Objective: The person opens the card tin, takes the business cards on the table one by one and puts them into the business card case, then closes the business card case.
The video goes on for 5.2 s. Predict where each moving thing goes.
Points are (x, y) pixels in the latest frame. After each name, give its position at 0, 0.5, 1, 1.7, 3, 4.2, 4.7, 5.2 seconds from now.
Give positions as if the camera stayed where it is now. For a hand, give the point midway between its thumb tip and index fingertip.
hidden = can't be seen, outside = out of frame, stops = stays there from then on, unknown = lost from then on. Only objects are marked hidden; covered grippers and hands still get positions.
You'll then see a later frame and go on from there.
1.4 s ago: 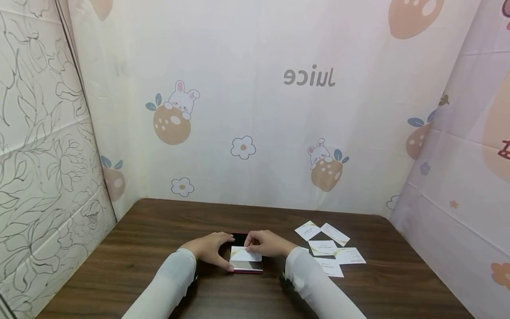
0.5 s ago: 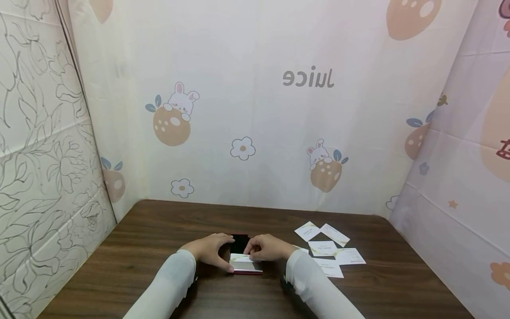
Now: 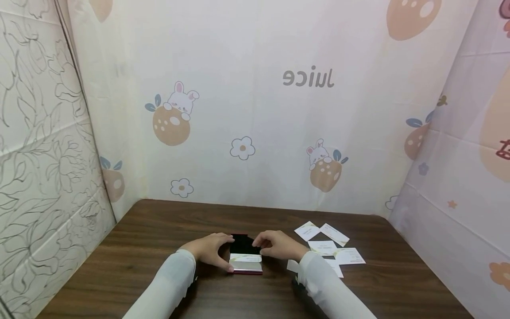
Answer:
white business card: (292, 265) (292, 265) (298, 260) (297, 259) (296, 256) (294, 243) (291, 240) (274, 237)
right hand: (265, 252) (290, 252) (307, 257) (308, 260) (306, 251) (303, 242) (298, 237) (285, 234)

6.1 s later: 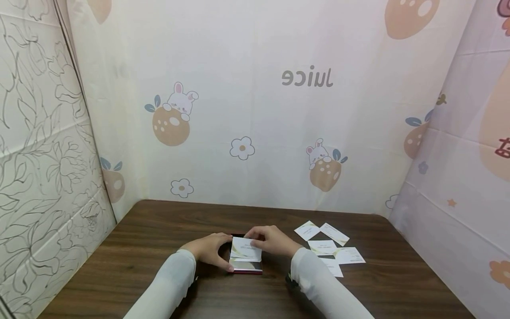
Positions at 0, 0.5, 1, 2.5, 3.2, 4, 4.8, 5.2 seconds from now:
right hand: (256, 242) (255, 248) (255, 253) (255, 257) (282, 249) (328, 261) (333, 268) (333, 268)

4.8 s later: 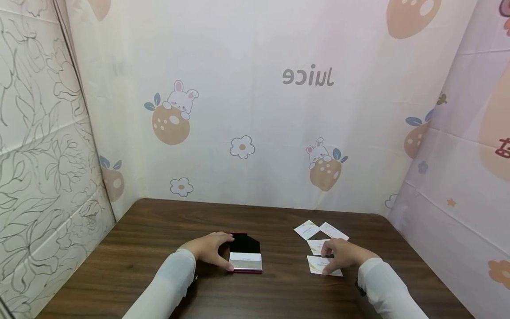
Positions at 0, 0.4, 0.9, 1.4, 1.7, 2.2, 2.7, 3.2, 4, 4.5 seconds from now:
white business card: (324, 266) (325, 266) (324, 266) (321, 265) (320, 264) (317, 263) (310, 256) (293, 246) (254, 246) (246, 250)
right hand: (333, 267) (333, 268) (331, 267) (328, 264) (326, 261) (324, 256) (319, 249) (302, 239) (264, 240) (256, 243)

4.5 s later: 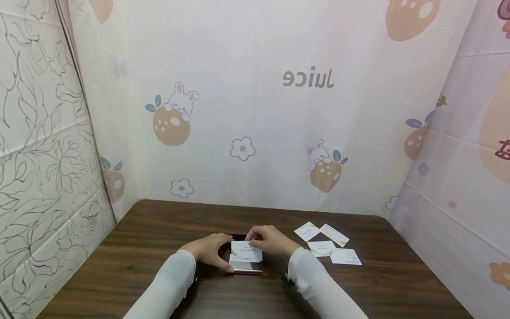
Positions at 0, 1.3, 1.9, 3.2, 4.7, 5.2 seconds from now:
right hand: (256, 244) (255, 257) (257, 259) (293, 247) (355, 258) (356, 257)

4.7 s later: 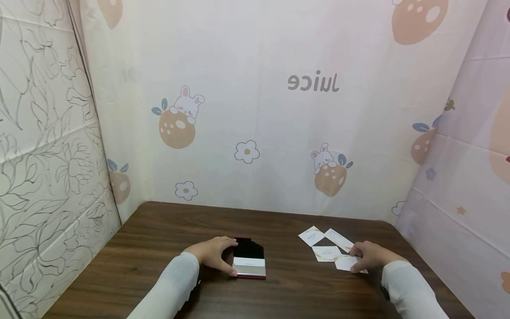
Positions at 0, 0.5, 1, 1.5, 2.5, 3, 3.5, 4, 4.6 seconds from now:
white business card: (350, 263) (350, 264) (349, 262) (349, 261) (330, 255) (300, 246) (265, 249) (251, 251) (249, 255)
right hand: (360, 264) (362, 263) (359, 263) (361, 255) (344, 250) (314, 242) (277, 243) (264, 245) (261, 249)

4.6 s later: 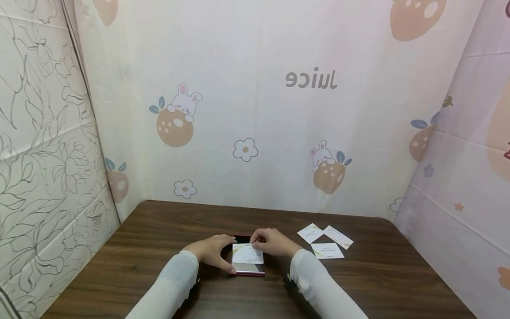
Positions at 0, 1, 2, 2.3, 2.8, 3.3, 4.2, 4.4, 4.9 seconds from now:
right hand: (259, 247) (260, 259) (260, 259) (275, 249) (323, 243) (335, 252) stops

